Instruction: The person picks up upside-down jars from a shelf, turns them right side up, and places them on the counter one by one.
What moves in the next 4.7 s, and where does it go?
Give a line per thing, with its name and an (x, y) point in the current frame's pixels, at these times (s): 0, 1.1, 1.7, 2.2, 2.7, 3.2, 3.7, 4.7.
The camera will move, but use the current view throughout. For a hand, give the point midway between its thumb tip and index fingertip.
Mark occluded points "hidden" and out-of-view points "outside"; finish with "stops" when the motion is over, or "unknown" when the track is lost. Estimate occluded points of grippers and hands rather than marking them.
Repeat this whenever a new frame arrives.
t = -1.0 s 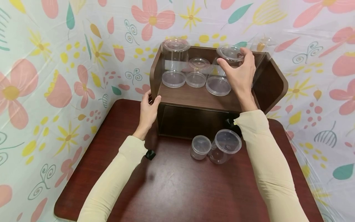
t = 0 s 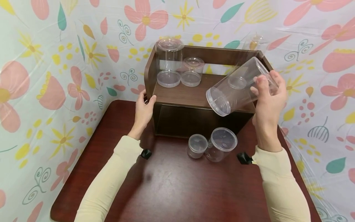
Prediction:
large clear plastic jar with lid: (241, 88) (229, 119) (215, 127) (209, 131) (201, 133) (198, 133) (196, 130) (180, 126)
left hand: (158, 92) (154, 102) (178, 124) (188, 136) (191, 138) (191, 138) (186, 133) (167, 124)
right hand: (271, 73) (262, 110) (248, 120) (239, 124) (231, 126) (229, 127) (225, 128) (264, 115)

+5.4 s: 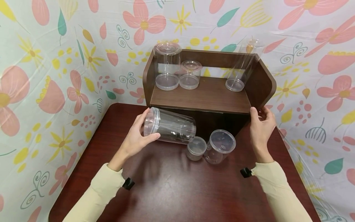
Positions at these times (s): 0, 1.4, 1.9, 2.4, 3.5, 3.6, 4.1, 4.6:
large clear plastic jar with lid: (170, 126) (169, 133) (171, 138) (174, 141) (177, 144) stops
left hand: (160, 121) (168, 125) (173, 130) (178, 135) (184, 137) (184, 137) stops

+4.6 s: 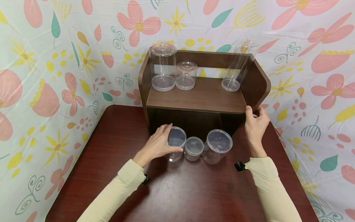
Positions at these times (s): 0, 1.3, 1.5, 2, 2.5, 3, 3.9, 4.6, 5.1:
large clear plastic jar with lid: (163, 67) (163, 67) (163, 67) (163, 67) (163, 67) (163, 67) (164, 68) (163, 69) (164, 76)
left hand: (183, 136) (176, 93) (172, 78) (162, 53) (162, 43) (168, 42) (173, 49) (167, 53) (159, 59)

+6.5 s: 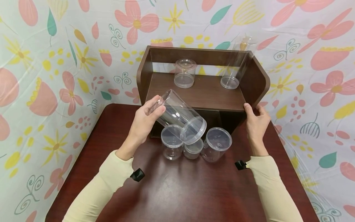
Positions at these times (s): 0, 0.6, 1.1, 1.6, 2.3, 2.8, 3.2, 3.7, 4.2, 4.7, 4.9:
large clear plastic jar with lid: (179, 117) (184, 122) (188, 124) (191, 126) (196, 130) (199, 131) (203, 131) (221, 130) (245, 125) (261, 122) (268, 121)
left hand: (167, 102) (169, 108) (172, 111) (175, 114) (182, 120) (184, 125) (177, 120) (163, 111) (146, 102) (147, 95) (149, 93)
right hand: (252, 105) (253, 108) (256, 117) (226, 132) (214, 136) (219, 135) (227, 132) (247, 126) (272, 122) (289, 117) (294, 116)

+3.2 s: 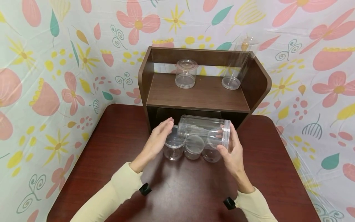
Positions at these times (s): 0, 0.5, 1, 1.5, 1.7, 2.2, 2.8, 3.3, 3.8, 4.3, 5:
large clear plastic jar with lid: (204, 131) (222, 130) (246, 126) (262, 123) (269, 121) (275, 124) (261, 130) (252, 137) (244, 142) (239, 146) (238, 148)
left hand: (178, 120) (164, 111) (148, 102) (148, 95) (150, 94) (152, 93) (152, 94) stops
right hand: (229, 132) (248, 127) (274, 122) (291, 118) (296, 117) (298, 118) (281, 124) (267, 132) (258, 136) (252, 139) (250, 142)

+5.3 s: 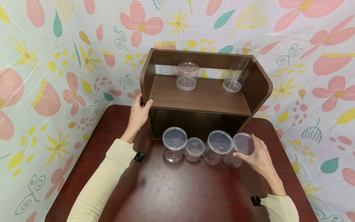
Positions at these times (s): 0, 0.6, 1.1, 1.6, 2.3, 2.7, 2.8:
right hand: (250, 145) (263, 129) (272, 103) (265, 77) (259, 50) (258, 38) (257, 37)

